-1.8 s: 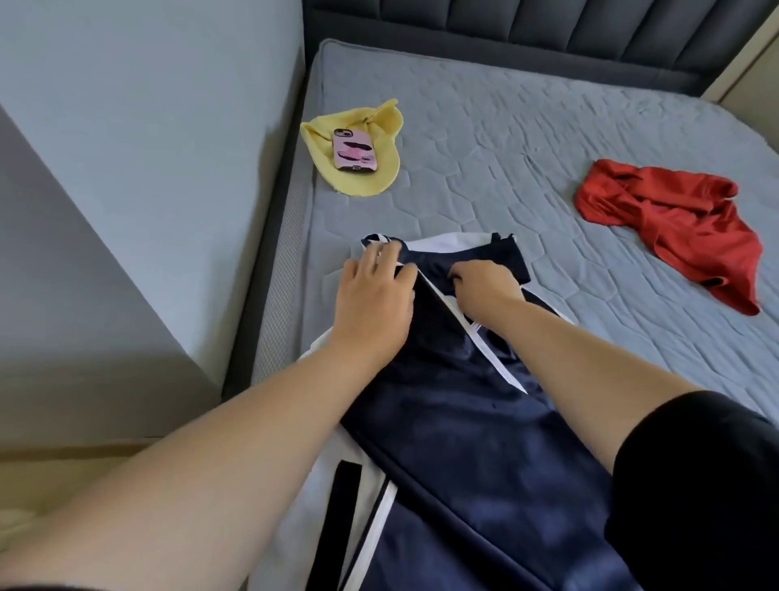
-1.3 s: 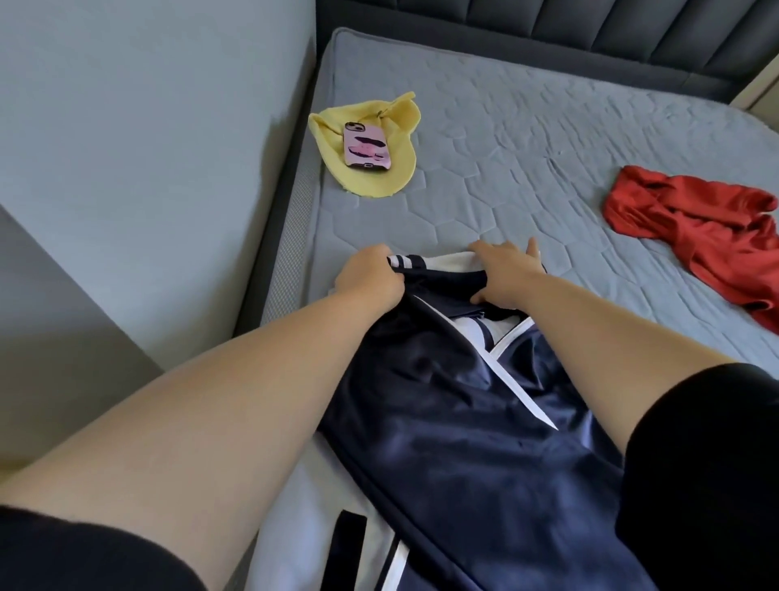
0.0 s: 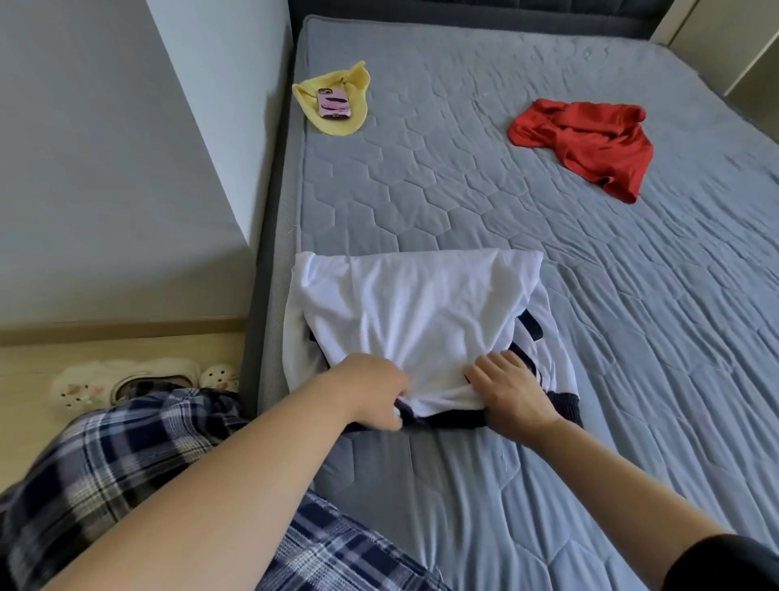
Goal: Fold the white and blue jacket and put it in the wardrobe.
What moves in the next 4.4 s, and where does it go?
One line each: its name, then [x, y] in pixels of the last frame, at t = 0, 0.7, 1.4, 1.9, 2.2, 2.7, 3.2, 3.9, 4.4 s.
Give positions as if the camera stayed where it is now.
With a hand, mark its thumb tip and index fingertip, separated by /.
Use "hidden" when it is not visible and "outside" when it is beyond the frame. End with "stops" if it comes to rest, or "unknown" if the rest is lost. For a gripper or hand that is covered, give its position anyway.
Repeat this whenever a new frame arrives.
white and navy jacket: [426, 335] [425, 345] [425, 342] [427, 344] [430, 345] [434, 346] [435, 341] [380, 317] [419, 318]
left hand: [399, 413]/[389, 401] [373, 323]/[362, 289] [430, 361]/[431, 324] [405, 338]/[405, 300] [356, 292]/[350, 261] [315, 276]/[295, 278] [349, 289]/[326, 298] [278, 278]/[273, 274] [404, 285]/[412, 266]
right hand: [490, 400]/[477, 384] [494, 322]/[517, 309] [529, 369]/[536, 387] [516, 355]/[533, 325] [405, 283]/[413, 255] [406, 290]/[416, 269] [405, 287]/[417, 264] [343, 268]/[330, 275] [500, 257]/[456, 276]

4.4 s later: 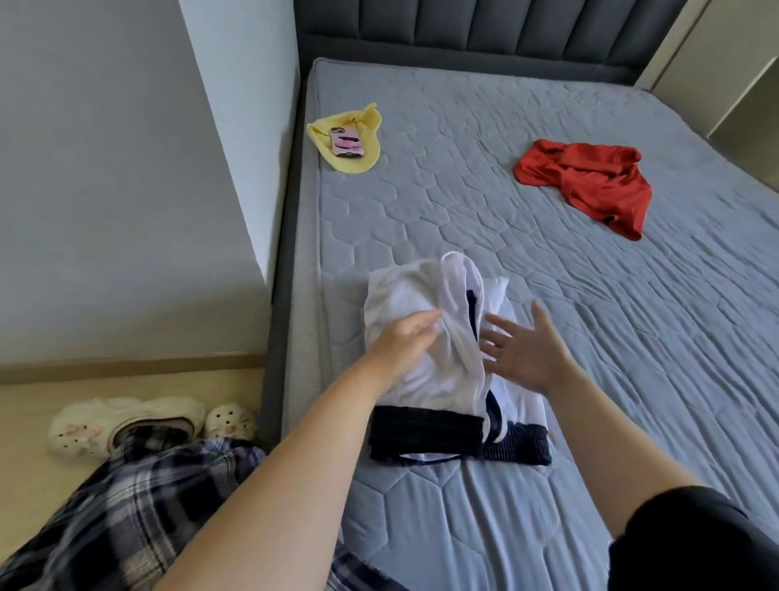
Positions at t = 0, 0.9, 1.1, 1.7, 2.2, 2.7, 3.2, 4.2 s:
white and navy jacket: [450, 363] [473, 357] [477, 361] [470, 365] [460, 362] stops
left hand: [436, 330]/[441, 309] [452, 352]/[441, 303] [471, 364]/[462, 320] [451, 367]/[450, 336] [415, 305]/[399, 307] [405, 311]/[389, 309] [411, 319]/[388, 286] [468, 388]/[455, 335]
right hand: [526, 299]/[481, 317] [514, 340]/[509, 347] [512, 331]/[516, 336] [517, 276]/[506, 293] [475, 274]/[473, 294] [501, 269]/[510, 254] [471, 289]/[479, 269] [476, 339]/[471, 349]

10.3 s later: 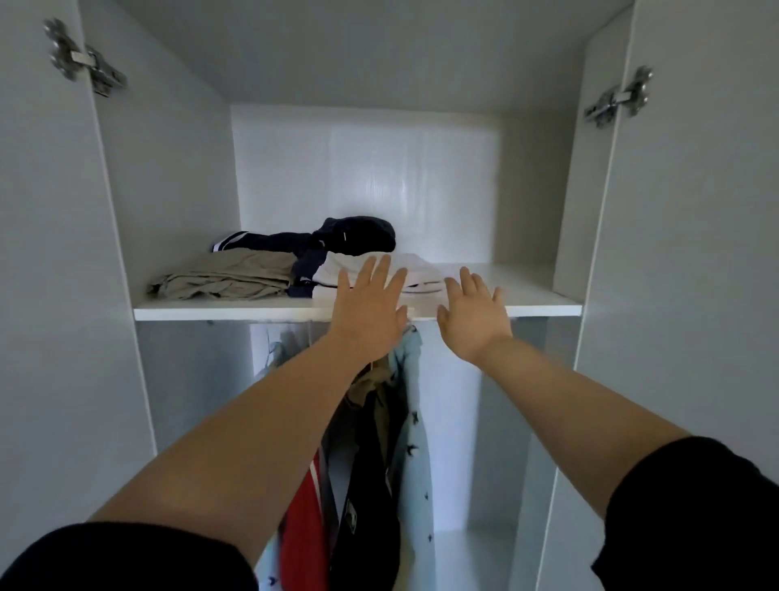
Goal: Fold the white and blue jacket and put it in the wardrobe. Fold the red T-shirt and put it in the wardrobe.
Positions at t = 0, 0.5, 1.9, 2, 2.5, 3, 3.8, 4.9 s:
left hand: [403, 300]/[399, 261] [674, 413]/[680, 319] unknown
right hand: [443, 302]/[450, 274] outside unknown

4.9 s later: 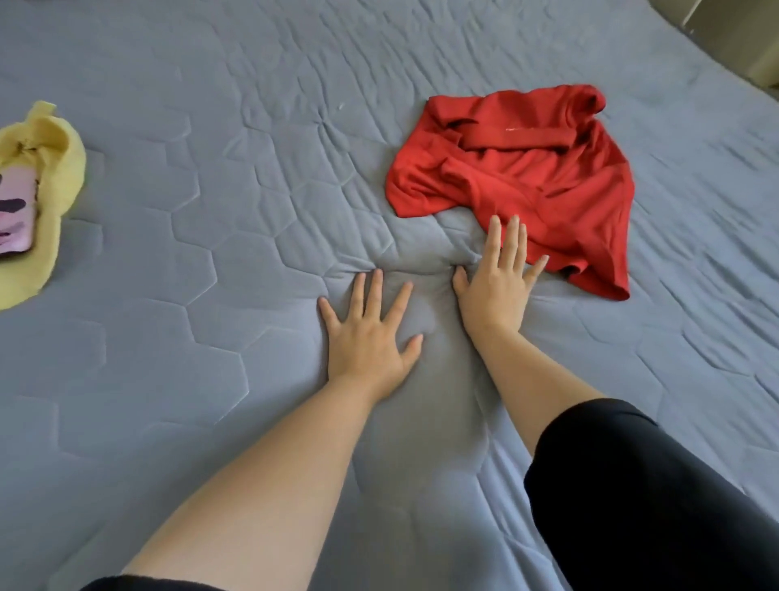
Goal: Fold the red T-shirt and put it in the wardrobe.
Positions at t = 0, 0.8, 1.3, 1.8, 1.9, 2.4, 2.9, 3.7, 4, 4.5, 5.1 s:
red polo T-shirt: [523, 177] [501, 215] [459, 302] [402, 406] [397, 413] [347, 470] [303, 475] outside outside hidden hidden
left hand: [419, 332]/[405, 279] [383, 390]/[368, 333] [254, 491]/[269, 453] outside outside outside outside unknown
right hand: [461, 270]/[496, 221] [448, 335]/[449, 308] [346, 503]/[350, 489] outside outside outside outside/[335, 519] unknown

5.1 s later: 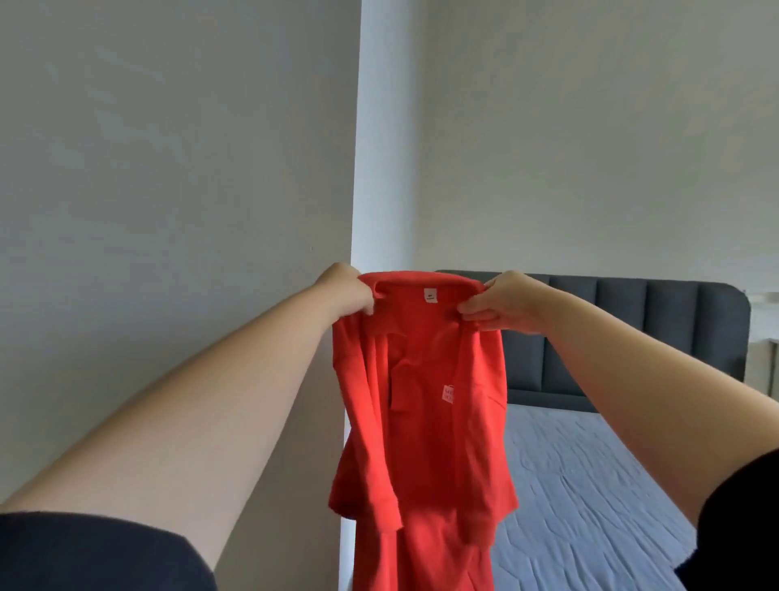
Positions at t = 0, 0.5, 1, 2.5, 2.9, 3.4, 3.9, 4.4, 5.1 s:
red polo T-shirt: [424, 433] [448, 372] [568, 414] outside outside outside outside outside outside
left hand: [371, 312]/[370, 303] [388, 182]/[374, 202] [511, 211]/[477, 226] outside [421, 540]/[426, 537] outside/[508, 564] outside outside outside
right hand: [459, 314]/[465, 311] [527, 192]/[521, 218] [643, 168]/[648, 197] outside outside outside outside [645, 537]/[661, 540] [568, 563]/[564, 540]

